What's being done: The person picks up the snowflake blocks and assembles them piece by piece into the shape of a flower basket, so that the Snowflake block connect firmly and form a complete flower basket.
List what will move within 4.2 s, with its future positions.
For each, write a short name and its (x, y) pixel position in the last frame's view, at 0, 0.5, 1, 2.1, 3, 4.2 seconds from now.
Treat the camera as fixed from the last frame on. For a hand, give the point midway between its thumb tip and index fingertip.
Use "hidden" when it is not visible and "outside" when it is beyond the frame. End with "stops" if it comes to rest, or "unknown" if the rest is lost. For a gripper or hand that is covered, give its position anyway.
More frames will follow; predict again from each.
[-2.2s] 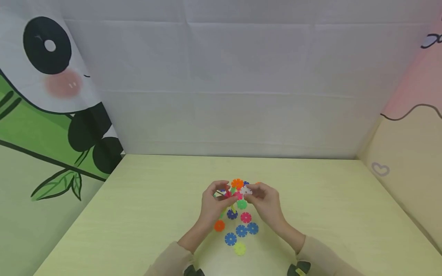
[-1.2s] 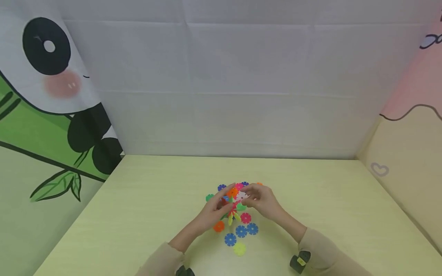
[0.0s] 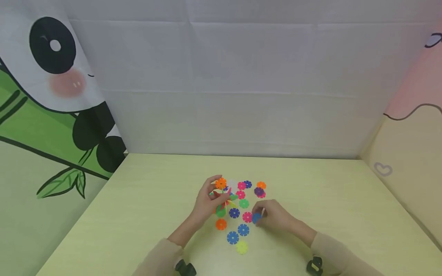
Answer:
multicolored snowflake block assembly: (224, 197) (230, 197) (231, 195) (232, 193) (235, 194) (223, 198)
white snowflake block: (229, 189) (237, 187) (237, 185) (237, 183) (240, 185) (223, 186)
blue snowflake block: (257, 219) (248, 195) (246, 192) (245, 189) (247, 191) (233, 189)
right hand: (246, 217) (240, 194) (239, 190) (238, 188) (241, 189) (239, 218)

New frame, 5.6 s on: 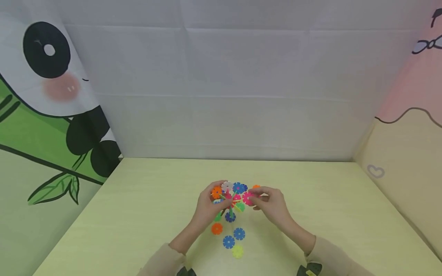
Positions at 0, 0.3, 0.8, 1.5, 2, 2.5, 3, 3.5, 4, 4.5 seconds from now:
multicolored snowflake block assembly: (229, 199) (229, 199) (230, 200) (234, 204) (232, 203) (231, 204) (237, 205) (230, 207) stops
white snowflake block: (227, 187) (226, 187) (228, 187) (229, 194) (227, 193) (225, 194) (229, 198) (218, 200) (215, 200) (218, 198)
blue snowflake block: (238, 188) (237, 187) (239, 188) (239, 192) (237, 191) (235, 191) (237, 191) (227, 194) (223, 194) (225, 191)
pink snowflake block: (248, 199) (247, 199) (250, 199) (248, 198) (246, 197) (243, 198) (249, 193) (238, 192) (235, 194) (236, 191)
left hand: (224, 189) (224, 189) (227, 190) (233, 194) (232, 193) (230, 193) (233, 193) (223, 195) stops
right hand: (242, 196) (242, 197) (244, 195) (243, 194) (241, 196) (239, 196) (242, 191) (247, 186) (248, 195) (250, 193)

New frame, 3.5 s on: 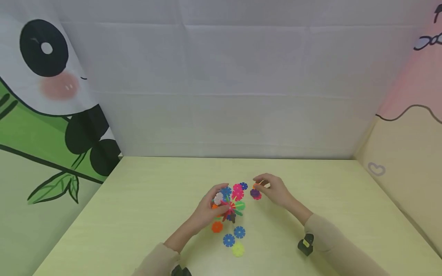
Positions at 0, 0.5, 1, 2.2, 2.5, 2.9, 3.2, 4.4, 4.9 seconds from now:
blue snowflake block: (227, 192) (223, 193) (224, 189) (224, 189) (224, 188) (224, 187) (227, 190) (223, 184) (224, 186)
purple snowflake block: (255, 193) (254, 194) (257, 192) (246, 195) (244, 194) (244, 193) (245, 194) (246, 189) (245, 189)
right hand: (247, 185) (248, 193) (250, 191) (239, 192) (238, 192) (238, 191) (239, 192) (240, 186) (239, 187)

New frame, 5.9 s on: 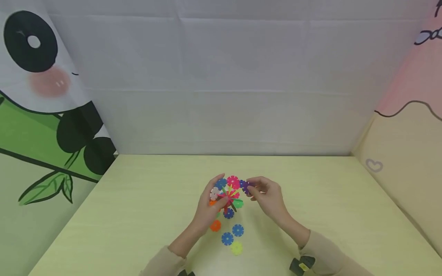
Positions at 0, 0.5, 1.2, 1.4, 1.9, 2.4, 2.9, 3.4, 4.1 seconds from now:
white snowflake block: (214, 193) (216, 195) (216, 194) (217, 194) (219, 196) (217, 193) (215, 195) (217, 197) (214, 204)
left hand: (221, 185) (222, 186) (223, 186) (225, 187) (225, 188) (223, 185) (223, 186) (225, 190) (222, 197)
right hand: (241, 185) (238, 188) (235, 187) (236, 188) (236, 189) (239, 186) (238, 190) (239, 190) (240, 196)

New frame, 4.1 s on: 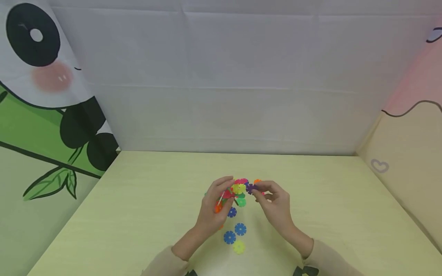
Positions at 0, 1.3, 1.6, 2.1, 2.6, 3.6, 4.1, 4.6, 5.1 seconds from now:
multicolored snowflake block assembly: (231, 195) (234, 191) (233, 193) (231, 191) (230, 191) (233, 189) (231, 187) (232, 189) (228, 185)
white snowflake block: (221, 197) (222, 190) (221, 190) (218, 187) (217, 186) (220, 185) (218, 183) (220, 185) (215, 181)
blue snowflake block: hidden (228, 180) (226, 181) (225, 179) (224, 179) (226, 178) (224, 176) (226, 177) (221, 174)
pink snowflake block: (240, 182) (238, 177) (238, 178) (237, 177) (236, 177) (237, 176) (235, 174) (237, 175) (233, 172)
purple snowflake block: (251, 189) (247, 182) (247, 182) (247, 177) (246, 179) (245, 181) (244, 179) (246, 181) (250, 179)
left hand: (229, 190) (228, 181) (226, 181) (222, 180) (221, 180) (224, 178) (223, 176) (226, 178) (220, 175)
right hand: (246, 189) (240, 181) (239, 181) (241, 174) (239, 177) (237, 178) (237, 177) (239, 179) (242, 176)

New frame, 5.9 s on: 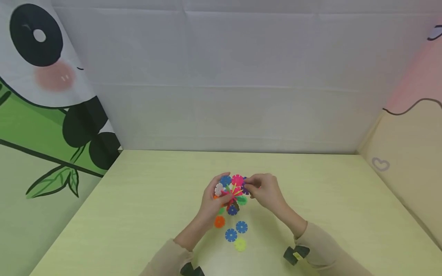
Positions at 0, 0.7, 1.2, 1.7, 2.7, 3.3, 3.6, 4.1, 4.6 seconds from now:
multicolored snowflake block assembly: (231, 194) (232, 196) (219, 191) (221, 190) (230, 184) (232, 183) (235, 187) (234, 199) (229, 193)
white snowflake block: (219, 189) (220, 191) (207, 186) (210, 183) (217, 177) (219, 180) (223, 183) (223, 207) (218, 200)
blue snowflake block: (226, 181) (227, 183) (214, 179) (217, 176) (224, 171) (225, 172) (228, 175) (222, 192) (215, 186)
pink snowflake block: (238, 180) (238, 183) (225, 178) (229, 176) (236, 170) (237, 170) (239, 172) (231, 186) (223, 179)
purple snowflake block: (247, 189) (247, 192) (257, 211) (261, 211) stops
pink snowflake block: (259, 195) (259, 195) (259, 195) (259, 192) (249, 175) (247, 178) (249, 177) (243, 185) (236, 177)
left hand: (225, 183) (226, 185) (213, 180) (215, 178) (221, 171) (225, 173) (225, 174) (229, 185) (221, 179)
right hand: (238, 185) (238, 188) (248, 207) (252, 192) (241, 173) (236, 176) (239, 176) (242, 186) (255, 207)

